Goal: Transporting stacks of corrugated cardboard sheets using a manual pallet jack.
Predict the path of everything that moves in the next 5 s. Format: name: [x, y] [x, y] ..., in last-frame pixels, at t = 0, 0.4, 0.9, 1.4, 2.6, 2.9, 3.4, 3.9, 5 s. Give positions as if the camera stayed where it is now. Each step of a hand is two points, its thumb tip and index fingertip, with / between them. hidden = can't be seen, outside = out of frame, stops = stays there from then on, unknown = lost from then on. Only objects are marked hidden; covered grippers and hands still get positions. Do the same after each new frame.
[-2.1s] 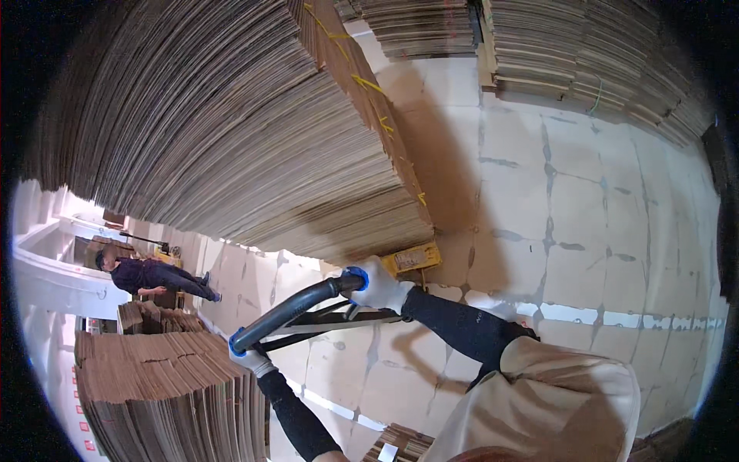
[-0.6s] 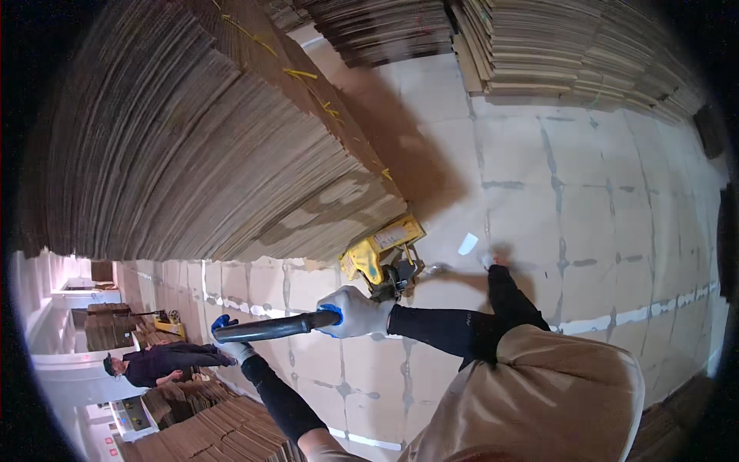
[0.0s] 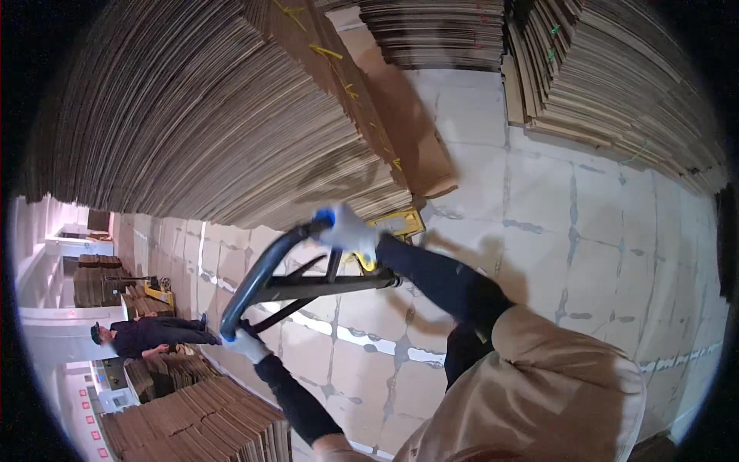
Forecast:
yellow pallet jack with black handle: [372, 263] [321, 227] [304, 234] [282, 228] [255, 280] [249, 294] [239, 336] [225, 382] outside
tall cardboard stack with yellow ties: [231, 127] [204, 116] [206, 120] [196, 130] [216, 203] [196, 210] [197, 284] [139, 307] [235, 444]
left hand: [232, 320]/[226, 314] [235, 299]/[232, 299] [197, 292]/[195, 289] [204, 282]/[203, 281] [249, 354]/[244, 349] [245, 371]/[242, 366] [243, 407]/[238, 400] [224, 421]/[222, 417] outside
right hand: [308, 238]/[314, 225] [258, 174]/[265, 171] [246, 203]/[250, 198] [262, 189]/[262, 181] [404, 288]/[402, 279] [386, 343]/[392, 332] [364, 400]/[368, 392] [302, 432]/[304, 429] [420, 455]/[421, 451]

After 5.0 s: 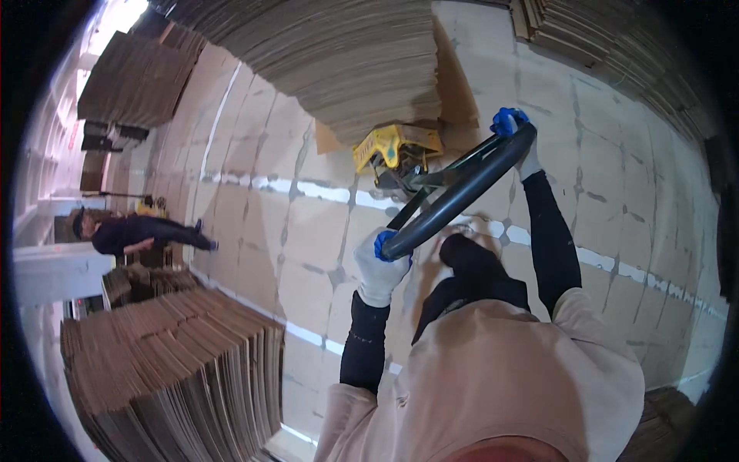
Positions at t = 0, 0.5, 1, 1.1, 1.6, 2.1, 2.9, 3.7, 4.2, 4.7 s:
yellow pallet jack with black handle: [395, 150] [488, 127] [508, 166] [516, 184] [533, 209] [581, 196] [576, 163] [555, 169] [561, 174] [586, 191]
tall cardboard stack with yellow ties: [341, 55] outside [439, 20] [446, 35] [490, 53] [530, 61] outside outside [499, 6] [556, 26]
left hand: [404, 241]/[398, 241] [468, 276]/[457, 281] [555, 260]/[550, 257] [569, 260]/[564, 259] [611, 251]/[606, 252] [536, 263]/[528, 265] [435, 247]/[431, 247] [375, 263]/[365, 258] [391, 267]/[380, 259] [455, 303]/[456, 293]
right hand: [504, 111]/[502, 115] [525, 133]/[529, 137] [560, 111]/[562, 119] [563, 113]/[565, 120] [578, 102]/[571, 100] [575, 132]/[566, 124] [611, 203]/[614, 194] [599, 210]/[600, 205] [597, 209]/[595, 201] [595, 208]/[592, 198]

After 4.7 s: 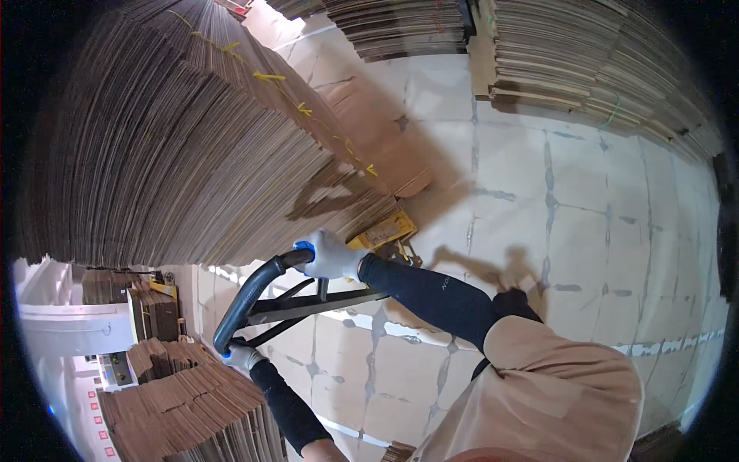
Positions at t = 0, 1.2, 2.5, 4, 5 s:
yellow pallet jack with black handle: [379, 240] [319, 264] [257, 205] [258, 187] [245, 164]
tall cardboard stack with yellow ties: [202, 156] [194, 172] [198, 111] [261, 123] [243, 82]
left hand: [223, 341]/[224, 335] [248, 306]/[246, 304] [211, 233]/[210, 233] [232, 206]/[232, 203] [240, 141]/[239, 136]
right hand: [295, 268]/[299, 258] [279, 212]/[280, 209] [241, 160]/[243, 157] [299, 131]/[307, 128] [271, 183]/[273, 179]

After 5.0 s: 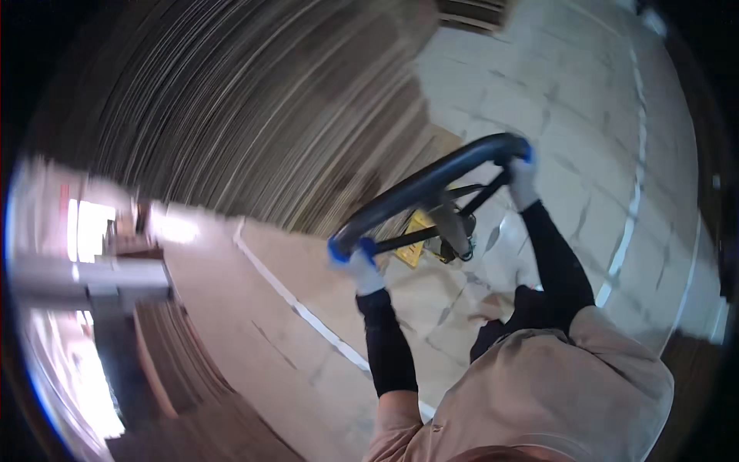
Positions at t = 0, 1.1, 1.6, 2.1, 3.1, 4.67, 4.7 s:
yellow pallet jack with black handle: [427, 229] [461, 139] [412, 177] [355, 239] [336, 164] [260, 305] [259, 305]
tall cardboard stack with yellow ties: [266, 110] [263, 78] [237, 97] [280, 137] [290, 99] [213, 229] [212, 229]
left hand: [355, 236]/[346, 228] [367, 259]/[379, 265] [322, 254]/[329, 261] [378, 230]/[370, 233] [359, 218]/[361, 221] [241, 325]/[242, 328] [241, 326]/[242, 328]
right hand: [505, 152]/[504, 139] [362, 112]/[367, 110] [344, 121]/[348, 121] [361, 95]/[359, 96] [288, 154]/[288, 155] [223, 230]/[224, 227] [225, 231]/[226, 228]

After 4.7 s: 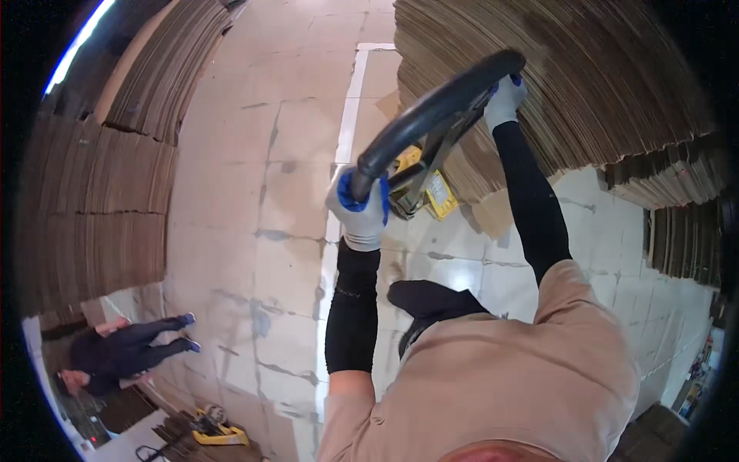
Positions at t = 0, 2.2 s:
yellow pallet jack with black handle: [420, 180] outside
tall cardboard stack with yellow ties: [563, 83] outside
left hand: [376, 175]/[365, 175] outside
right hand: [500, 62]/[500, 59] [295, 29]/[308, 28]

